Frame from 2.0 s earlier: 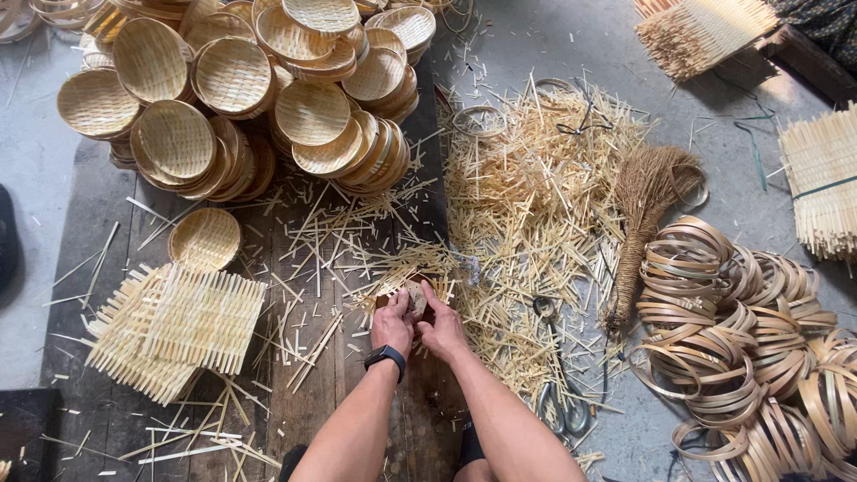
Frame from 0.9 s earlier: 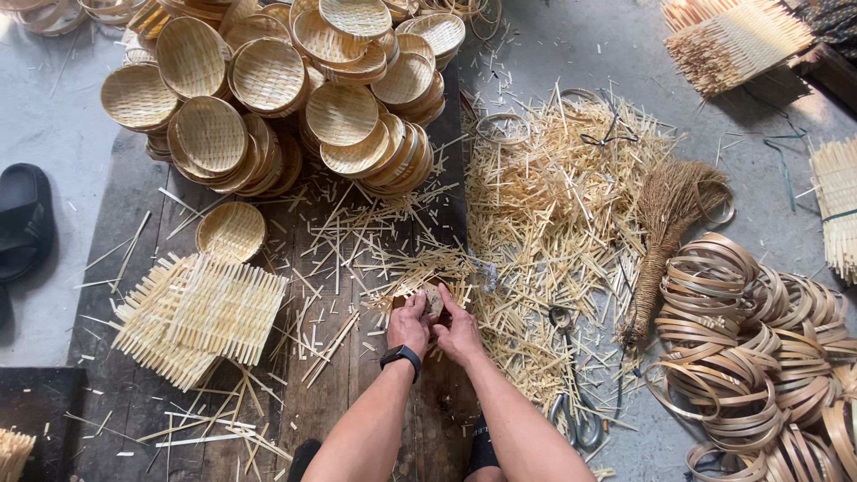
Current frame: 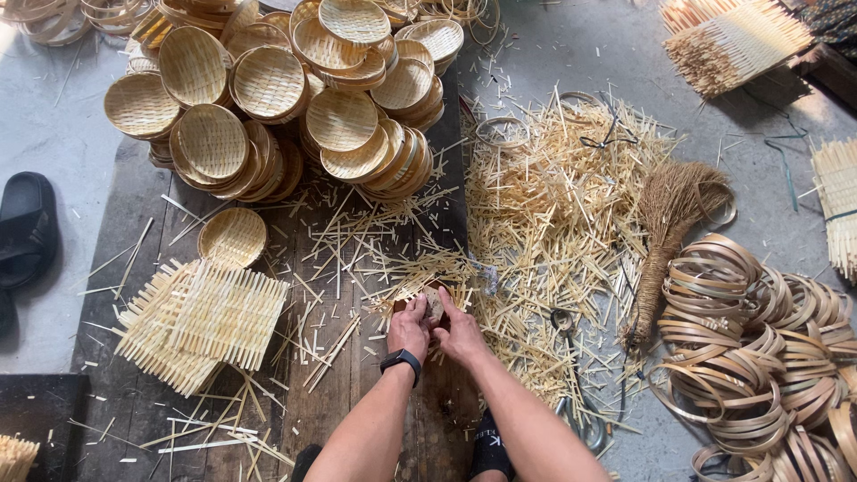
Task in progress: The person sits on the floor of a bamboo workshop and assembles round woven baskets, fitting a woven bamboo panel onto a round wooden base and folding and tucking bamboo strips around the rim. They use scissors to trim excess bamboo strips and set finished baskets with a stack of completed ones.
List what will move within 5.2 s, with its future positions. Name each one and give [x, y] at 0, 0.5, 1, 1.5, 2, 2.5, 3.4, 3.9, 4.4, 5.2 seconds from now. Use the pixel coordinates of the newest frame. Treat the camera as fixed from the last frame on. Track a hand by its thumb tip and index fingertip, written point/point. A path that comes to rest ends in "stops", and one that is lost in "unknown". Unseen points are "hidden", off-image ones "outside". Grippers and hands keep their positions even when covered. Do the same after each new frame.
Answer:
large scissors with grey-green handles: [577, 406] [577, 406] [579, 407] [601, 415] [578, 260] [535, 378] [518, 342] [503, 363] [504, 341] [532, 333]
round wooden mold with block handle: [427, 307] [431, 307] [434, 306] [433, 307] [434, 306] [454, 328] [455, 338] [451, 329] stops
small round woven bamboo basket: [426, 296] [432, 300] [435, 302] [434, 304] [435, 301] [453, 322] [457, 335] [449, 327] stops
left hand: [423, 307]/[424, 294] [426, 316]/[426, 294] [442, 328]/[425, 294] [441, 330]/[422, 294] [449, 330]/[424, 294] [465, 350]/[440, 318] [431, 364]/[455, 325] [475, 346]/[431, 319] [474, 350]/[440, 316] [462, 352]/[443, 310]
right hand: [434, 333]/[443, 285] [567, 359]/[565, 340] [572, 430]/[600, 404] [611, 449]/[612, 413] [570, 276]/[576, 276] [521, 381]/[527, 393] [509, 362]/[529, 380] [501, 384]/[528, 377] [516, 355]/[530, 350] [532, 342]/[549, 346]

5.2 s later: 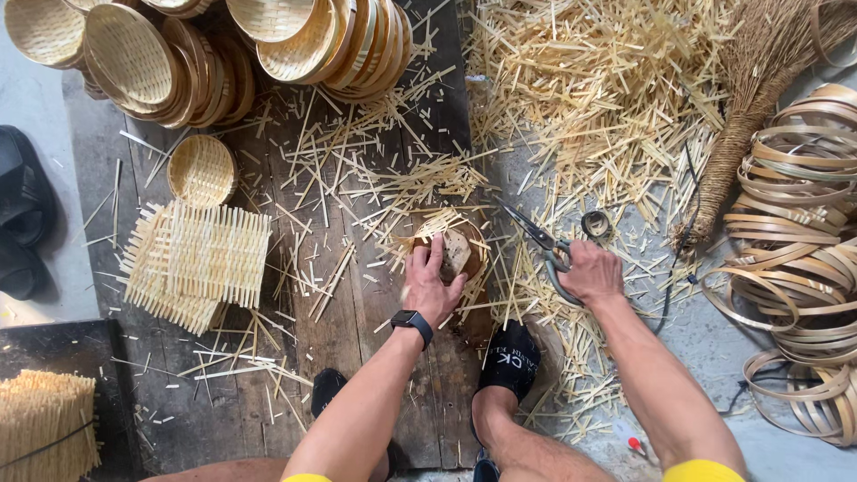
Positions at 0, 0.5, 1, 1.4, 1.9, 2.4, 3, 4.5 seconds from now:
large scissors with grey-green handles: [550, 248] [524, 254] [515, 244] [522, 251] [510, 252] [509, 254] [521, 245] [583, 253]
left hand: [463, 279]/[437, 233] [459, 286]/[450, 240] [462, 285]/[461, 246] [463, 278]/[449, 236] [452, 282]/[444, 233] [437, 274]/[462, 231] [454, 289]/[465, 254] [421, 235]/[410, 235]
right hand: [552, 257]/[572, 260] [538, 261]/[556, 260] [524, 261]/[550, 245] [540, 258]/[553, 250] [526, 260]/[544, 251] [534, 252]/[542, 250] [546, 253]/[551, 250] [570, 280]/[591, 257]

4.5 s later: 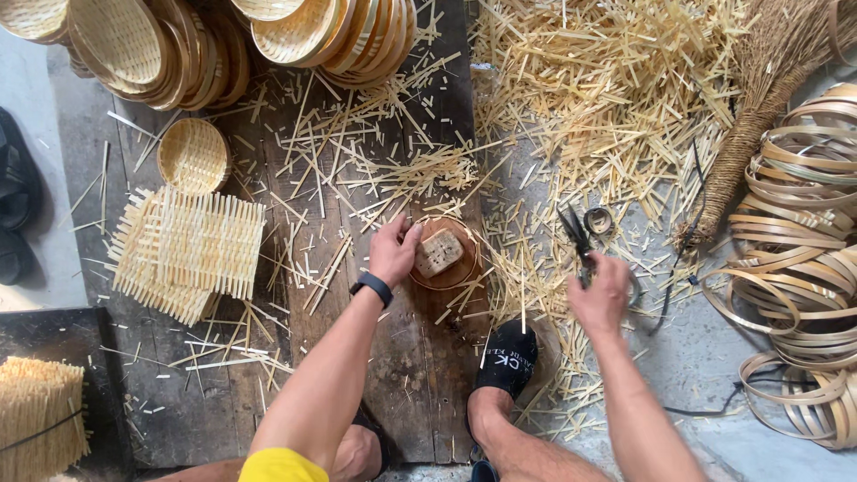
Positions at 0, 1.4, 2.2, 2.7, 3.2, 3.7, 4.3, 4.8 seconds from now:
round wooden mold with block handle: [442, 252] [446, 272] [439, 294] [446, 289] [404, 282] hidden hidden hidden
small round woven bamboo basket: [443, 254] [446, 275] [422, 288] outside hidden hidden hidden hidden
square woven bamboo panel: [210, 244] [210, 244] [210, 244] [210, 244] [210, 244] [398, 274] [409, 279] [405, 276]
left hand: [420, 228]/[409, 228] [420, 284]/[429, 286] [406, 257]/[413, 256] [311, 183]/[339, 200] [259, 266]/[261, 291] [368, 311]/[366, 301] [378, 290]/[367, 285] [378, 289]/[358, 281]
right hand: [571, 278]/[594, 255] [470, 280]/[472, 285] [438, 310]/[450, 291] [462, 295]/[454, 281] [428, 290]/[430, 272] [456, 273]/[445, 269] [444, 279]/[446, 271] [668, 267]/[698, 259]

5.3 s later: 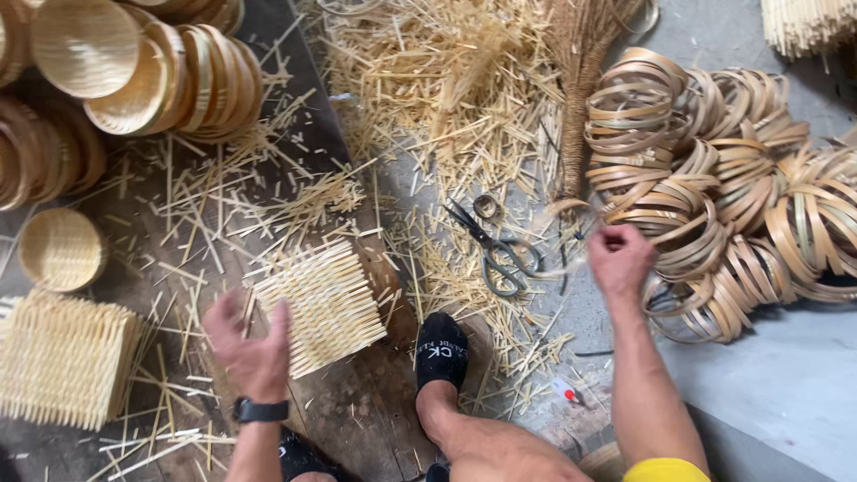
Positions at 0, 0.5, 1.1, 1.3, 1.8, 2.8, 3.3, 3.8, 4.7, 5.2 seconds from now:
thin bamboo rim hoop: [560, 240] [337, 302] [346, 407] [353, 394] [299, 317] [317, 319] [333, 303] [331, 301] [335, 304] [339, 307]
left hand: [283, 302]/[232, 292] [308, 319]/[335, 297] [172, 325]/[250, 388] [183, 329]/[250, 379] [176, 339]/[197, 352] [235, 314]/[250, 334] [278, 318]/[274, 311] [276, 315]/[271, 311] [279, 317]/[273, 311] [303, 282]/[303, 272]
right hand: [597, 232]/[600, 230] [371, 362]/[362, 309] [248, 415]/[237, 413] [257, 401]/[249, 397] [304, 290]/[294, 322] [322, 305]/[329, 315] [346, 290]/[347, 280] [346, 293]/[347, 283] [348, 295]/[351, 284] [328, 345]/[331, 353]

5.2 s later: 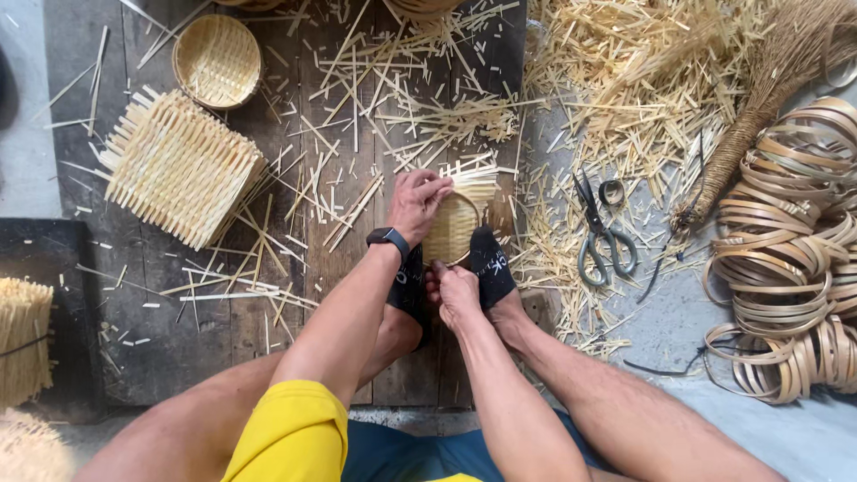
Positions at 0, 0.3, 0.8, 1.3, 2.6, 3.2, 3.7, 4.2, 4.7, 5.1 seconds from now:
large scissors with grey-green handles: [599, 233] [599, 233] [599, 233] [599, 233] [633, 274] [604, 252] [587, 236] [563, 255] [545, 230] [536, 221]
square woven bamboo panel: [450, 221] [452, 218] [448, 220] [439, 225] [480, 213] [477, 206] [478, 209] [480, 209] [487, 213] [483, 207]
thin bamboo rim hoop: [445, 229] [447, 224] [446, 222] [438, 224] [479, 218] [477, 207] [475, 212] [479, 211] [486, 212] [488, 209]
left hand: [449, 189]/[451, 180] [448, 184]/[448, 182] [448, 177]/[444, 178] [404, 196]/[405, 198] [493, 243]/[470, 201] [480, 234]/[482, 194] [476, 244]/[486, 214] [487, 241]/[486, 204] [488, 244]/[498, 205] [494, 233]/[485, 190]
right hand: [432, 259]/[429, 268] [431, 256]/[427, 268] [465, 192]/[474, 202] [413, 184]/[434, 189] [638, 284]/[637, 272] [585, 269]/[573, 275] [561, 254]/[559, 267] [550, 260]/[572, 269] [555, 235]/[576, 235] [553, 233]/[575, 227]

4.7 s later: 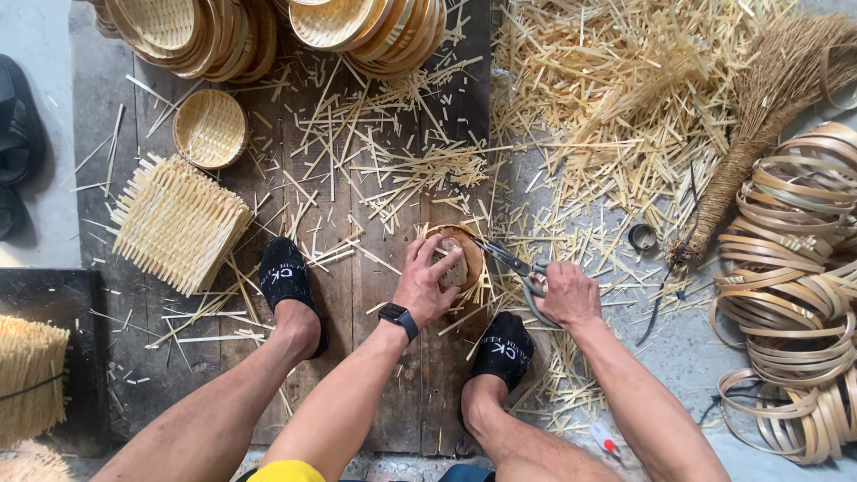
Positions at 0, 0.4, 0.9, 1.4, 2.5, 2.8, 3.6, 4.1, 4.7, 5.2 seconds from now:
large scissors with grey-green handles: [525, 272] [516, 262] [515, 255] [510, 262] [503, 249] [505, 249] [507, 248] [571, 232] stops
left hand: [454, 290]/[460, 253] [458, 281]/[446, 239] [441, 278]/[453, 241] [448, 285]/[462, 254] [454, 279]/[447, 238] [446, 283]/[460, 247] [449, 286]/[468, 264] [438, 230]/[432, 223] [428, 249]/[434, 251] [427, 273]/[429, 264]
right hand: [530, 278]/[552, 278] [529, 275]/[552, 269] [518, 278]/[549, 258] [531, 275]/[545, 272] [528, 264]/[542, 256] [537, 274]/[544, 255] [534, 272]/[545, 250] [544, 274]/[569, 250] [490, 277]/[484, 281] [484, 285]/[487, 290]

